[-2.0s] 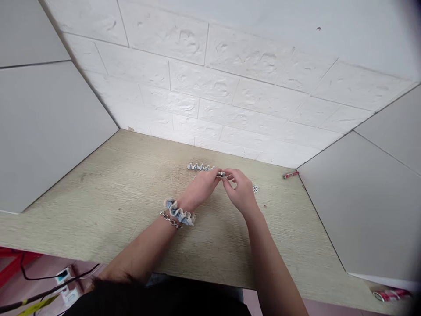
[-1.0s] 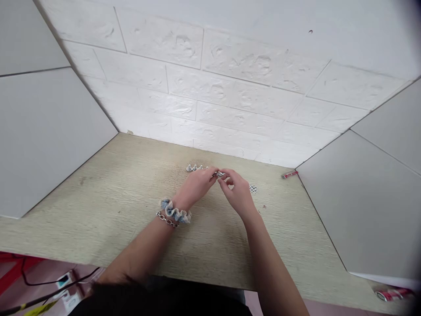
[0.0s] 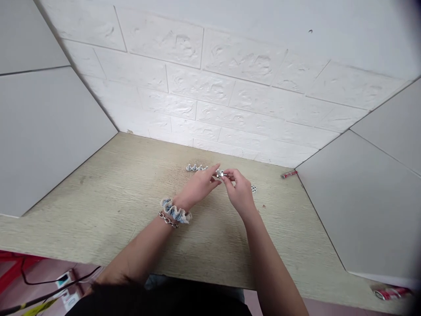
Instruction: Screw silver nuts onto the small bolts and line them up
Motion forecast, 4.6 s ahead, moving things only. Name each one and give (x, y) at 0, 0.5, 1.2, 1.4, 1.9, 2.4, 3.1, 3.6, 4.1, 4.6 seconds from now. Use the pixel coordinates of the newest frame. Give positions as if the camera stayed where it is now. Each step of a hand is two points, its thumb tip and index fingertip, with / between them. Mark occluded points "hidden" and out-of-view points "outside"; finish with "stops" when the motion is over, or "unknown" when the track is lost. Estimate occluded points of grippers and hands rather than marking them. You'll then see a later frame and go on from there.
left hand: (220, 181)/(222, 166) (217, 168)/(217, 182) (219, 169)/(214, 181) (218, 171)/(213, 181) stops
right hand: (225, 177)/(223, 174) (223, 178)/(221, 174) (221, 179)/(220, 178) (221, 179)/(220, 184) (220, 179)/(220, 182) (221, 180)/(218, 174) (221, 180)/(220, 184) (219, 182)/(218, 177) stops

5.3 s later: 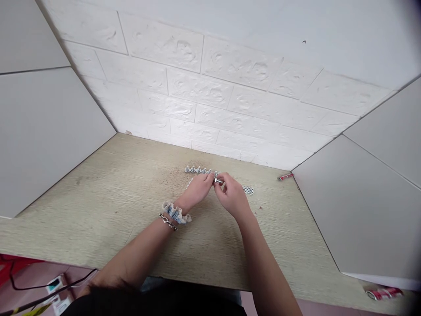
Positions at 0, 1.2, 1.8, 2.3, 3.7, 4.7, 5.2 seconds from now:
small silver bolt: (218, 181) (219, 180) (220, 180) hidden (179, 166) hidden hidden
silver nut: (216, 180) (217, 180) hidden hidden (179, 168) hidden hidden
left hand: (215, 173)/(212, 187) (216, 174)/(210, 187) (219, 174)/(218, 187) (224, 186)/(229, 180) (181, 169)/(181, 166) (182, 158)/(186, 153) (198, 164)/(204, 160)
right hand: (216, 184)/(215, 181) (218, 183)/(216, 184) (221, 182)/(219, 185) (224, 180)/(223, 187) (211, 189)/(202, 180) (209, 189)/(204, 180) (210, 186)/(208, 188)

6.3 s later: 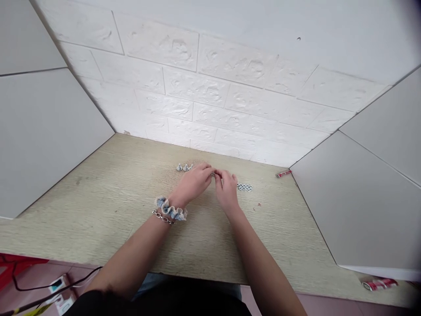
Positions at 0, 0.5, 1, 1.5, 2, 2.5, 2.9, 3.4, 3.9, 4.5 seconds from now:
small silver bolt: (214, 173) (206, 167) (207, 171) (207, 171) stops
left hand: (211, 176)/(217, 174) (211, 170)/(212, 167) (211, 171)/(212, 170) (212, 172)/(212, 170) (212, 173)/(212, 171) (211, 173)/(212, 171) (213, 172)/(213, 170) (214, 172)/(214, 174) (212, 174)/(213, 177) (213, 171)/(214, 173)
right hand: (217, 176)/(212, 174) (222, 175)/(219, 174) (220, 176)/(218, 174) (220, 175)/(218, 175) (220, 174)/(218, 176) (220, 175)/(218, 176) (221, 171)/(218, 173) (218, 173)/(215, 169) (217, 176)/(214, 168) (228, 173)/(225, 170)

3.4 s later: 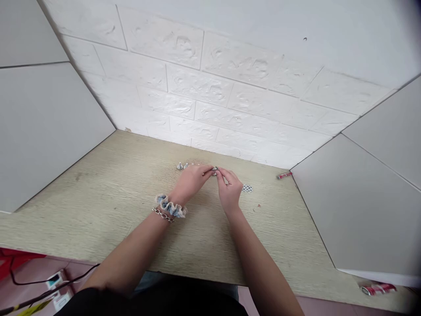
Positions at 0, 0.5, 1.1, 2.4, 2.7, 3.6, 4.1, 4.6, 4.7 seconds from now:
right hand: (219, 173)/(215, 168) (217, 175)/(214, 167) (228, 173)/(226, 170) (217, 176)/(214, 171) (218, 175)/(214, 171) (218, 175)/(218, 167) (217, 176)/(216, 172) (225, 172)/(222, 178) (221, 174)/(220, 170)

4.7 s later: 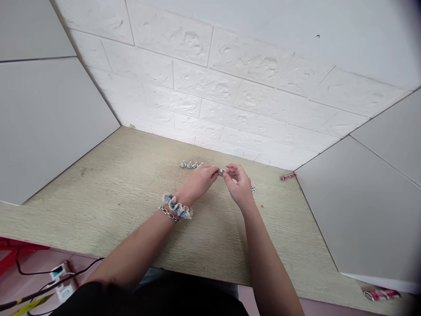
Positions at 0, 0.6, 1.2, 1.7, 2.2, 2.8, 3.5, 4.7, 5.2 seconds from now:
right hand: (225, 173)/(224, 169) (223, 176)/(221, 172) (224, 174)/(224, 181) (223, 177)/(219, 171) (227, 173)/(225, 185) (230, 171)/(231, 189) (225, 173)/(225, 187) (222, 175)/(221, 175) (223, 173)/(221, 178)

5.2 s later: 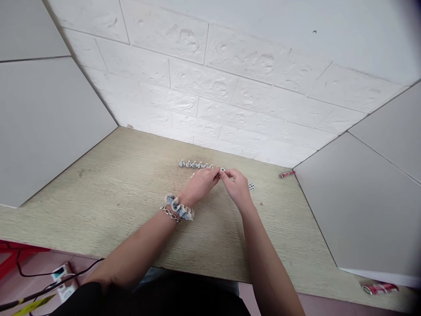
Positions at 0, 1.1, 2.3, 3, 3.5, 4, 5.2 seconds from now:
small silver bolt: (219, 174) (219, 173) (220, 174) (221, 174) (221, 175) (201, 156) (175, 160)
silver nut: hidden hidden hidden (220, 173) (212, 164) (203, 155) (175, 162)
left hand: (220, 177)/(222, 173) (220, 176)/(222, 171) (220, 176)/(223, 172) (219, 177)/(223, 173) (219, 177)/(223, 172) (205, 159)/(205, 155) (175, 162)/(175, 162)
right hand: (222, 172)/(220, 176) (221, 173)/(220, 177) (221, 174)/(219, 177) (221, 176)/(218, 174) (219, 175)/(216, 176) (226, 170)/(225, 164) (216, 177)/(214, 172)

